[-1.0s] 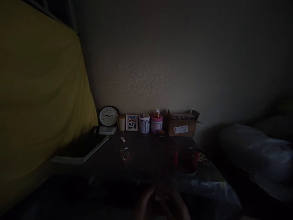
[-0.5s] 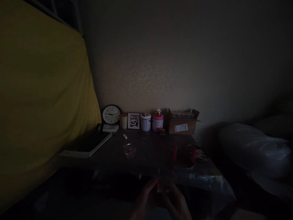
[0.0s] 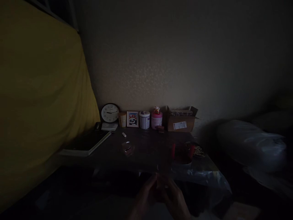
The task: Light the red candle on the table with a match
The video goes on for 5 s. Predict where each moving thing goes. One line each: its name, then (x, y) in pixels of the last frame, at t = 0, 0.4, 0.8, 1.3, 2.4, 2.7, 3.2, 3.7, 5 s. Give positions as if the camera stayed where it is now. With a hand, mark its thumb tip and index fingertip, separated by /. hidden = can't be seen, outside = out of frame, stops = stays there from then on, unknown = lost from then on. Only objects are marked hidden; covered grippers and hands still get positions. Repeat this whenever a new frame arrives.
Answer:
small matchbox: (160, 182) (162, 184) (162, 183) (160, 192) (158, 198) (158, 200) (158, 202) (158, 203) (158, 197)
left hand: (156, 175)/(164, 176) (157, 177)/(165, 178) (157, 177)/(164, 177) (160, 185)/(163, 186) (162, 190)/(166, 190) (164, 191)/(167, 194) (164, 195)/(167, 194) (163, 197)/(167, 193) (161, 190)/(164, 185)
right hand: (162, 188)/(158, 176) (164, 188)/(159, 175) (163, 189)/(159, 178) (168, 184)/(164, 182) (168, 187)/(164, 186) (166, 191)/(160, 190) (166, 194)/(160, 191) (164, 195)/(160, 192) (172, 184)/(168, 182)

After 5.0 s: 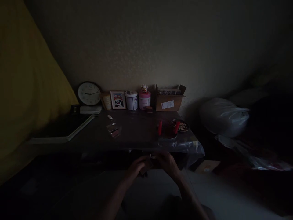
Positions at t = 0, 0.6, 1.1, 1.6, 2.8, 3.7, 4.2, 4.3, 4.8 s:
small matchbox: (146, 167) (146, 163) (143, 162) (142, 162) (148, 157) stops
left hand: (148, 162)/(151, 157) (143, 157)/(147, 154) unknown
right hand: (158, 156)/(155, 155) (148, 162)/(148, 163) (145, 163)/(146, 165) (144, 164)/(144, 166) (154, 154)/(155, 157) (155, 153)/(154, 152) stops

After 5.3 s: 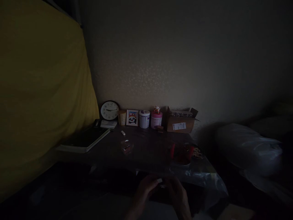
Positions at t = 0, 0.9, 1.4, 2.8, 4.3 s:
small matchbox: (159, 182) (159, 180) (160, 180) (154, 181) (137, 189)
wooden match: (163, 186) (164, 186) (165, 185) (180, 173) (186, 170)
left hand: (158, 181)/(160, 176) (158, 180)/(160, 177) (159, 183)/(159, 180) (156, 181)/(157, 177) (137, 193)/(138, 187)
right hand: (166, 181)/(164, 179) (167, 181)/(165, 179) (167, 181)/(164, 178) (185, 176)/(182, 172) (191, 174)/(189, 173)

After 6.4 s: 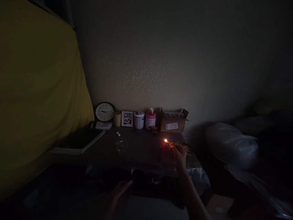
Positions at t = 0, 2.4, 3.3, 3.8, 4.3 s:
small matchbox: (128, 184) (129, 183) (131, 184) (135, 183) (138, 183)
wooden match: hidden (166, 143) (194, 150) (183, 152) (184, 152)

